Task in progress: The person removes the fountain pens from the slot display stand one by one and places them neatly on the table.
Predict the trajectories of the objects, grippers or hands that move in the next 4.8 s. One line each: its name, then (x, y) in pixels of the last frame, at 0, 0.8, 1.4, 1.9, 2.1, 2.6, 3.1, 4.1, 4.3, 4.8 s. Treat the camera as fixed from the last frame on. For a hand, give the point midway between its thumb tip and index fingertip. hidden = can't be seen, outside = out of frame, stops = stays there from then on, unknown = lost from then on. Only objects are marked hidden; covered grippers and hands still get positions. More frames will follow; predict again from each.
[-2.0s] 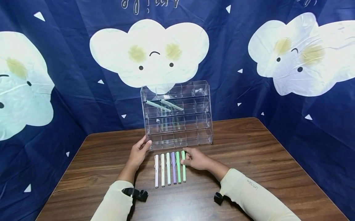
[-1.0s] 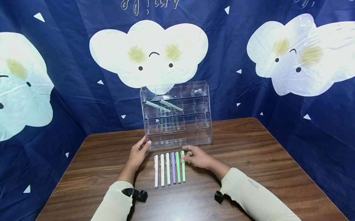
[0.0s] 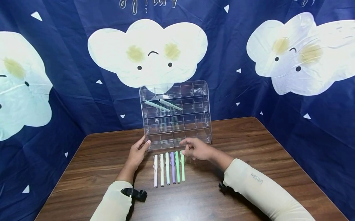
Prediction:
teal fountain pen: (171, 105) (171, 105) (171, 105) (171, 105) (171, 105) (171, 105) (171, 105) (171, 104) (171, 102) (171, 96)
right hand: (176, 149) (174, 139) (172, 123) (172, 108) (171, 104) (167, 102) (164, 104) (163, 103) (163, 101) (163, 95)

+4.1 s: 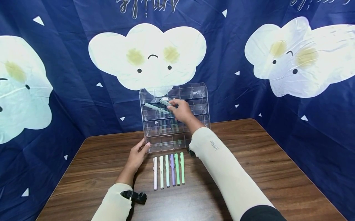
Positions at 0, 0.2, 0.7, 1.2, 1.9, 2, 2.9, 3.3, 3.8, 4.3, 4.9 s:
teal fountain pen: (171, 106) (171, 104) (171, 98) (168, 92) (178, 94) (180, 96) (184, 121) (186, 134) (188, 148) (190, 157) (189, 164)
right hand: (163, 105) (162, 103) (162, 97) (160, 89) (171, 92) (172, 95) (178, 120) (179, 127) (179, 139) (182, 147) (181, 155)

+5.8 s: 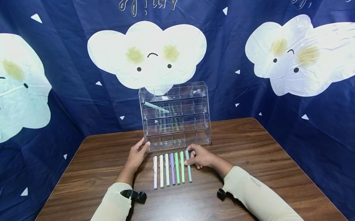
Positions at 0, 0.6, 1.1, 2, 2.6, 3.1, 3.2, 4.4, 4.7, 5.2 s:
right hand: (181, 158) (180, 157) (180, 157) (183, 155) (184, 143) (180, 130) (178, 128) (154, 104) (149, 106) (145, 106)

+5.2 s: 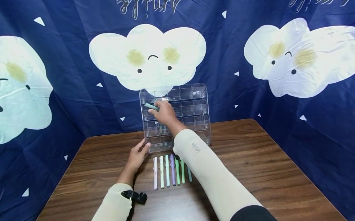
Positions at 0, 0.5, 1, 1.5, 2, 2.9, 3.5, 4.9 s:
teal fountain pen: (156, 109) (157, 108) (157, 108) (157, 107) (157, 103) (164, 98) (181, 111) (195, 158)
left hand: (143, 141) (143, 141) (143, 141) (143, 141) (143, 141) (143, 141) (143, 141) (128, 151)
right hand: (146, 107) (145, 107) (146, 108) (148, 105) (148, 100) (156, 91) (176, 104) (187, 148)

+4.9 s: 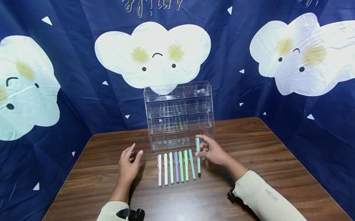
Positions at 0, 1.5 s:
teal fountain pen: (199, 156) (199, 164)
right hand: (191, 146) (190, 155)

